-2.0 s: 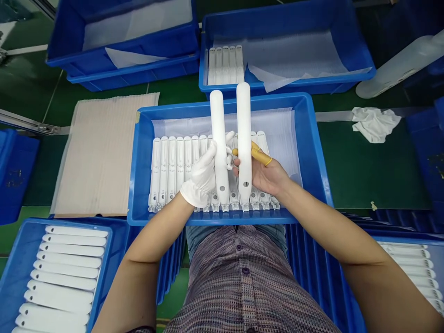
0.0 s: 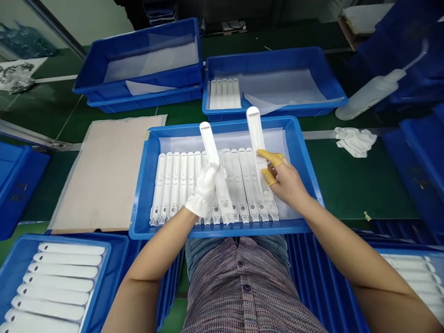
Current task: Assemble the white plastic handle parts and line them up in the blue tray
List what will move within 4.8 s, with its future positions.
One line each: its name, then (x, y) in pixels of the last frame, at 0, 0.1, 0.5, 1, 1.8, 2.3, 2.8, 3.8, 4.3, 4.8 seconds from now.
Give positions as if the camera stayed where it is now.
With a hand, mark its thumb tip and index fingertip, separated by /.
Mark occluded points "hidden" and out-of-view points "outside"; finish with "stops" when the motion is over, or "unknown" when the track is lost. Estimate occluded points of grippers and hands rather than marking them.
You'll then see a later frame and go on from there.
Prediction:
white plastic handle: hidden (221, 180) (245, 184) (275, 185) stops
white plastic handle: (261, 157) (277, 171) (277, 184) (284, 184) (287, 187) stops
blue tray of handles: (223, 179) (223, 179) (223, 179) (223, 179) (223, 179) (223, 179) (223, 179) (222, 206) (358, 284) outside
white cloth: (355, 142) (355, 142) (355, 142) (355, 142) (355, 142) (355, 142) (337, 136) (315, 129) stops
translucent liner sheet: (284, 91) (284, 91) (284, 91) (284, 91) (280, 88) (276, 90) stops
right hand: (265, 170)/(256, 152) (279, 174)/(271, 159) (272, 181)/(267, 168) (292, 189)/(284, 176) (250, 96)/(254, 102) (300, 86)/(293, 90) (344, 138)/(331, 135) (329, 225)/(319, 196) outside outside

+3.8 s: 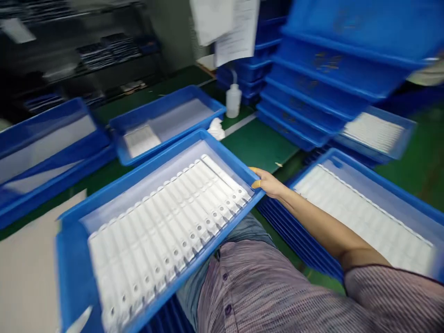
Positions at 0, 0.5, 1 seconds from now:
blue tray of handles: (160, 231) (294, 209) (430, 255)
right hand: (252, 186)/(240, 171) (441, 283)/(436, 264) outside

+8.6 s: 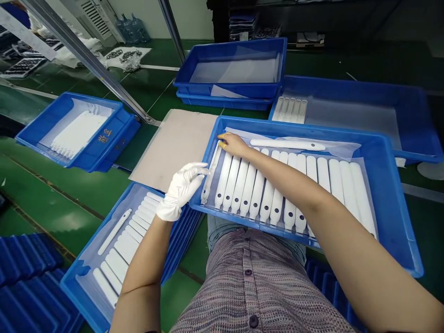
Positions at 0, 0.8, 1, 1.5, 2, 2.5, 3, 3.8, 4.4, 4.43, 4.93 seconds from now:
white plastic handle: (212, 173) (215, 169) (213, 171) (209, 163) (224, 132) (251, 134) (247, 136) (254, 158) (254, 151) stops
white plastic handle: (223, 179) (223, 174) (221, 174) (219, 164) (242, 127) (271, 129) (282, 139) (281, 155) (278, 143) stops
left hand: (204, 176)/(211, 176) (212, 168)/(213, 160) (211, 164)/(209, 150) (220, 178)/(221, 164) (246, 135)/(248, 136) (272, 139)/(272, 138) (253, 131)/(263, 132) (252, 145)/(268, 143) (261, 153)/(269, 148) (261, 154)/(270, 150) (259, 151)/(275, 151)
right hand: (220, 144)/(217, 141) (227, 143)/(225, 144) (222, 143)/(222, 144) (216, 132)/(215, 127) (243, 178)/(236, 177) (257, 182)/(253, 173) (274, 156)/(273, 139) (280, 150)/(275, 148) (267, 168)/(272, 145) stops

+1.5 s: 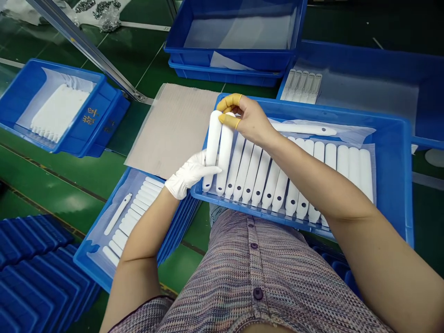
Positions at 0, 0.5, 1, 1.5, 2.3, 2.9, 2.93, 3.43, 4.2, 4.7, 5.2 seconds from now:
white plastic handle: (212, 151) (234, 115) (268, 117) (266, 116) (269, 142) (274, 133) (275, 133) (276, 136) (264, 118) (247, 110) hidden
white plastic handle: (225, 154) (257, 110) (290, 113) (300, 125) (294, 144) (293, 130) (292, 131) (291, 134) (308, 102) (277, 143) (262, 160)
left hand: (224, 167)/(224, 151) (258, 120)/(259, 120) (286, 124)/(286, 123) (265, 114)/(274, 115) (259, 130)/(278, 128) (271, 141)/(280, 134) (271, 141)/(281, 137) (270, 139)/(286, 137) (261, 123)/(276, 124) (263, 120)/(259, 124) unknown
right hand: (219, 114)/(218, 108) (251, 169)/(242, 166) (264, 172)/(260, 162) (285, 144)/(285, 123) (291, 137)/(286, 134) (276, 157)/(284, 131) (277, 157)/(286, 132) (278, 157)/(287, 133) (286, 132)/(294, 116) (277, 158)/(271, 146) (262, 154)/(258, 137)

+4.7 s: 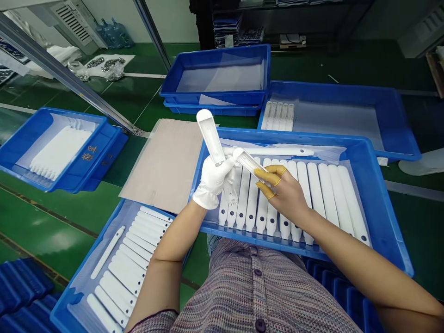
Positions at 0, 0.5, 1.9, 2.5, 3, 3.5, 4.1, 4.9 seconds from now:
white plastic handle: (218, 157) hidden (210, 182) stops
white plastic handle: (257, 171) (249, 184) (221, 182) stops
white plastic handle: (225, 193) (225, 193) (224, 184) (235, 161) (237, 176) (239, 153) (243, 157) (248, 166)
white plastic handle: (234, 194) (234, 194) (234, 187) (247, 152) (253, 173) (256, 148) (273, 160) (271, 164)
right hand: (260, 183)/(253, 173) (249, 178)/(244, 162) (227, 137)/(225, 148) (251, 207)/(238, 187) (261, 220)/(240, 196) (252, 204)/(244, 193) (267, 171)/(260, 154) (267, 169)/(264, 157)

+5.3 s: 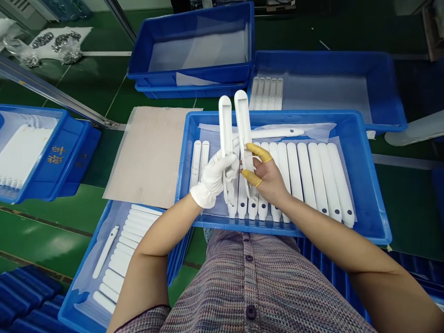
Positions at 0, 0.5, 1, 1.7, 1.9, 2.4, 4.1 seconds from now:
white plastic handle: (227, 150) (216, 161) (208, 180) (215, 190) stops
white plastic handle: (246, 146) (243, 158) (216, 180) (220, 187) stops
white plastic handle: (243, 189) (243, 189) (243, 189) (243, 184) (243, 184) (236, 170) (242, 147)
left hand: (235, 153)/(241, 146) (223, 151)/(228, 142) (213, 170)/(211, 153) (228, 154)/(224, 140) (230, 147)/(228, 137) (232, 140)/(238, 135) (243, 126)/(239, 108)
right hand: (242, 170)/(245, 145) (242, 171)/(237, 149) (222, 175)/(219, 168) (230, 136)/(232, 142) (231, 139)/(232, 141) (236, 160)/(231, 144) (243, 198)/(233, 181)

